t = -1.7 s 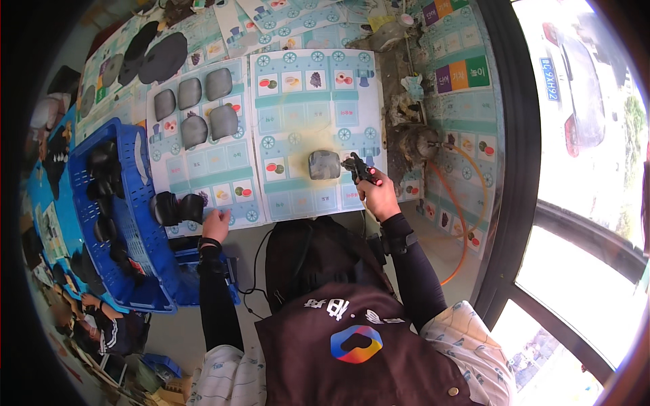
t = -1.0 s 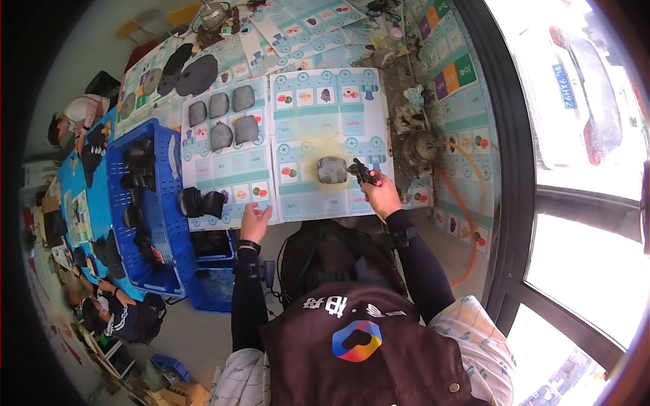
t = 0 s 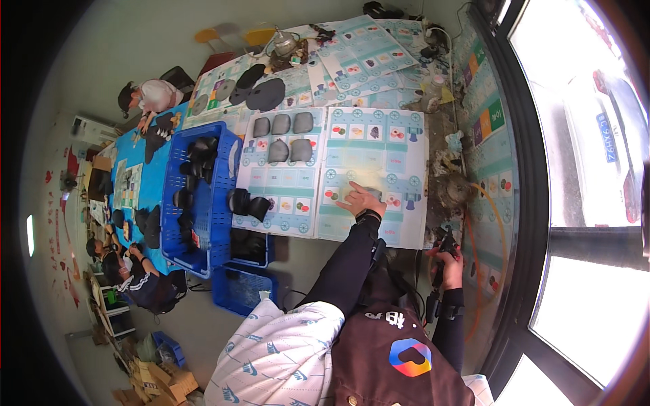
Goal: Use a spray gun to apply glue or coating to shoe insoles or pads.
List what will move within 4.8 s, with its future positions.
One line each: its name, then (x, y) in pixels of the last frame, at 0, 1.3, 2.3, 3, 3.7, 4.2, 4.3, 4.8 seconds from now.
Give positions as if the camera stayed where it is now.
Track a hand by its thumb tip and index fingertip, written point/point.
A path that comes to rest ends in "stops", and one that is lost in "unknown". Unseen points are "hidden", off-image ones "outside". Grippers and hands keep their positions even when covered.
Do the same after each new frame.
black spray gun: (446, 244) (398, 241) (390, 239) (407, 230) (402, 228) (400, 205) (398, 202) (394, 197)
mottled gray curved shoe pad: (371, 195) (265, 151) stops
black curved shoe pad: (260, 208) (260, 208) (260, 208) (311, 203) (375, 203) stops
left hand: (383, 204)/(349, 182) (261, 163)/(263, 135) (267, 186)/(258, 174) (300, 195)/(301, 197) (372, 204)/(365, 185) (278, 214)/(271, 220) (279, 218)/(272, 224) (278, 217)/(270, 227)
right hand: (442, 253)/(441, 244) (394, 254)/(395, 244) (386, 252)/(388, 242) (403, 244)/(405, 236) (398, 241)/(401, 235) (397, 214)/(397, 214) (395, 212)/(395, 212) (394, 206)/(393, 207)

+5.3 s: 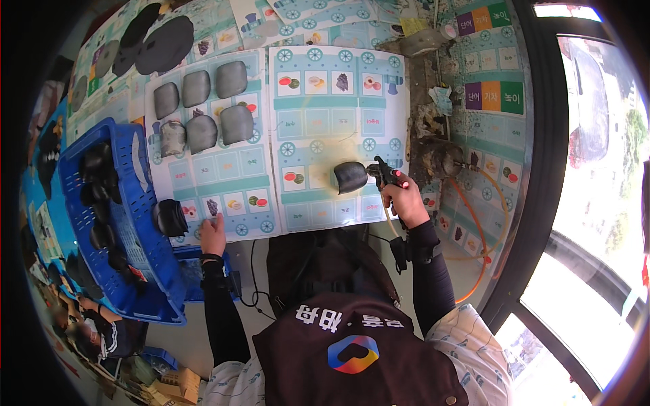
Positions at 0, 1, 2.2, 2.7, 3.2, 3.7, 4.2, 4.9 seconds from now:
black spray gun: (385, 174) (374, 171) (378, 191) (374, 202) (374, 201) (378, 199) (384, 197) (380, 202)
left hand: (220, 215)/(214, 227) (221, 216)/(213, 229) (231, 223)/(216, 225) (233, 214)/(214, 207) (235, 213)/(218, 205) (231, 216)/(212, 210) stops
right hand: (387, 188)/(386, 189) (379, 185)/(374, 185) (379, 206)/(377, 201) (376, 217)/(376, 213) (377, 216)/(376, 212) (378, 214)/(375, 206) (383, 211)/(383, 203) (382, 216)/(382, 209)

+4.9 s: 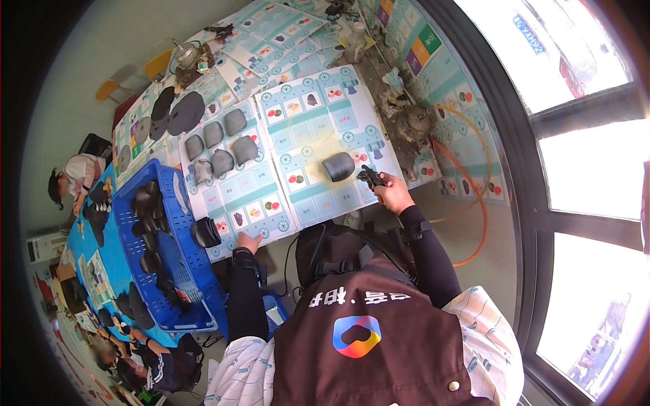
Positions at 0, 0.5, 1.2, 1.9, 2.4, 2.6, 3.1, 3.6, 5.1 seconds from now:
black spray gun: (371, 178) (362, 182) (364, 181) (367, 178) (366, 172) (369, 168) (360, 173) (399, 180) (389, 181)
black curved shoe pad: (338, 166) (338, 166) (338, 166) (338, 166) (338, 166) (338, 166) (338, 166) (338, 166) (252, 175)
left hand: (262, 235)/(246, 235) (263, 234)/(248, 233) (261, 235)/(245, 233) (261, 236)/(245, 235) (261, 236)/(246, 236) (261, 236)/(246, 234) (261, 237)/(246, 236) (316, 166)/(280, 174) (255, 185)/(256, 160)
right hand: (376, 189)/(376, 184) (368, 193)/(367, 190) (369, 193)/(367, 187) (371, 188)/(370, 184) (369, 184)/(368, 180) (372, 180)/(372, 176) (366, 184)/(365, 179) (398, 191)/(401, 189) (392, 197)/(388, 187)

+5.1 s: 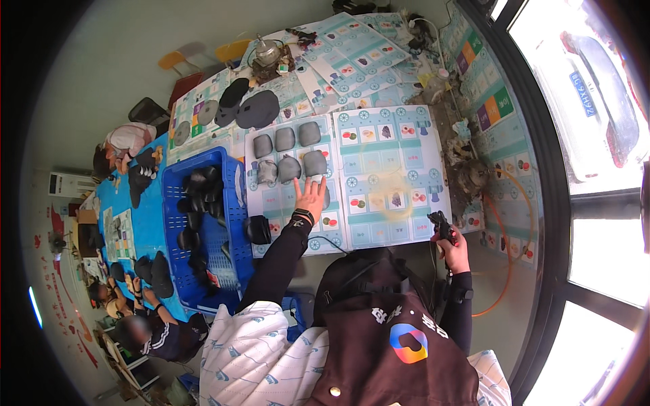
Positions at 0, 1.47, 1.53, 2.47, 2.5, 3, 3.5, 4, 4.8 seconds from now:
black spray gun: (442, 226) (430, 234) (431, 233) (438, 226) (439, 225) (425, 196) (421, 191) (421, 188) (416, 188)
black curved shoe pad: (258, 229) (255, 233) (255, 233) (395, 205) (397, 205) stops
left hand: (316, 199)/(323, 176) (255, 241)/(254, 243) (255, 239)/(255, 242) (387, 203)/(384, 202) (386, 203)/(382, 202) (298, 259)/(293, 259) stops
right hand: (441, 241)/(439, 231) (429, 249)/(428, 241) (430, 249)/(428, 241) (441, 240)/(437, 231) (440, 239)/(436, 230) (426, 205)/(424, 205) (424, 201)/(422, 201) (421, 197)/(421, 199) (418, 200)/(416, 200)

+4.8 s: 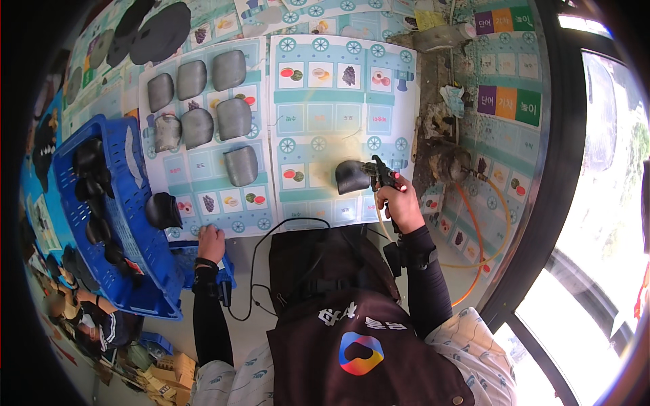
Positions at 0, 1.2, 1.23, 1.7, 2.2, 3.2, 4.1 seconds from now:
black spray gun: (382, 174) (377, 195) (371, 195) (372, 200) (394, 191) (387, 198) (377, 206)
left hand: (220, 232)/(215, 233) (218, 213)/(215, 214) (217, 214)/(213, 215) (219, 208)/(215, 212) (217, 208)/(215, 208) (217, 202)/(212, 205) (214, 205)/(209, 208)
right hand: (383, 192)/(379, 189) (378, 209)/(376, 206) (375, 210)/(372, 207) (376, 212)/(371, 207) (390, 205)/(388, 200) (384, 212)/(382, 205) (377, 220)/(375, 216)

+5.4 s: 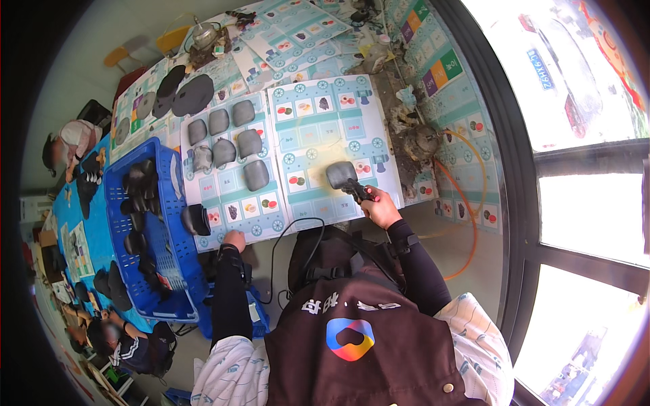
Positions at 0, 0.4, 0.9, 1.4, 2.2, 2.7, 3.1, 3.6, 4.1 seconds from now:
black spray gun: (356, 191) (363, 192) (362, 195) (378, 187) (374, 191) (370, 186) (370, 180) (373, 175) (381, 181)
left hand: (242, 231)/(238, 237) (245, 231)/(239, 235) (242, 228)/(238, 234) (243, 229)/(238, 234) (241, 229)/(237, 235) (242, 230)/(238, 235) (242, 231)/(239, 236) (244, 233)/(240, 237) (302, 180)/(276, 184)
right hand: (363, 204)/(363, 201) (370, 204)/(367, 199) (367, 206)/(366, 203) (380, 200)/(381, 195) (377, 204)/(376, 198) (372, 199)/(375, 195) (372, 192)/(373, 187) (374, 187)/(374, 182) (383, 197)/(378, 187)

